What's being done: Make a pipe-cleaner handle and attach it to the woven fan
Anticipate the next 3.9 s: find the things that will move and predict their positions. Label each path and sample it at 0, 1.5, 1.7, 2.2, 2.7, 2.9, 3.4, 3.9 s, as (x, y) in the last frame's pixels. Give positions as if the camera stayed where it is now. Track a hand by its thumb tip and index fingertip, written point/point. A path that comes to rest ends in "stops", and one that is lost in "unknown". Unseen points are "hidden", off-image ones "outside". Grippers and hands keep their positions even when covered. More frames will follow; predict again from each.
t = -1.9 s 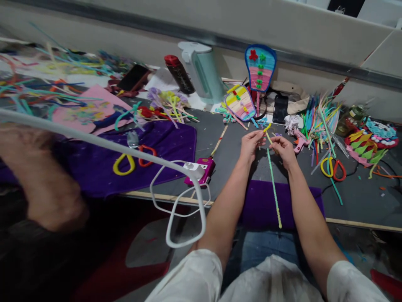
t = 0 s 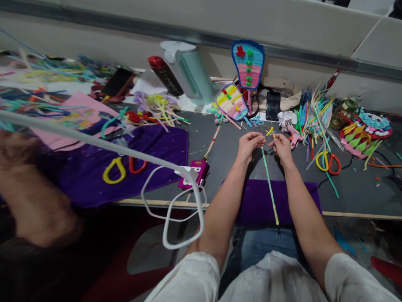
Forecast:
right hand: (273, 137)/(271, 137) (270, 137)/(270, 141) (270, 137)/(270, 142) (268, 138)/(269, 143) (266, 138)/(268, 141) stops

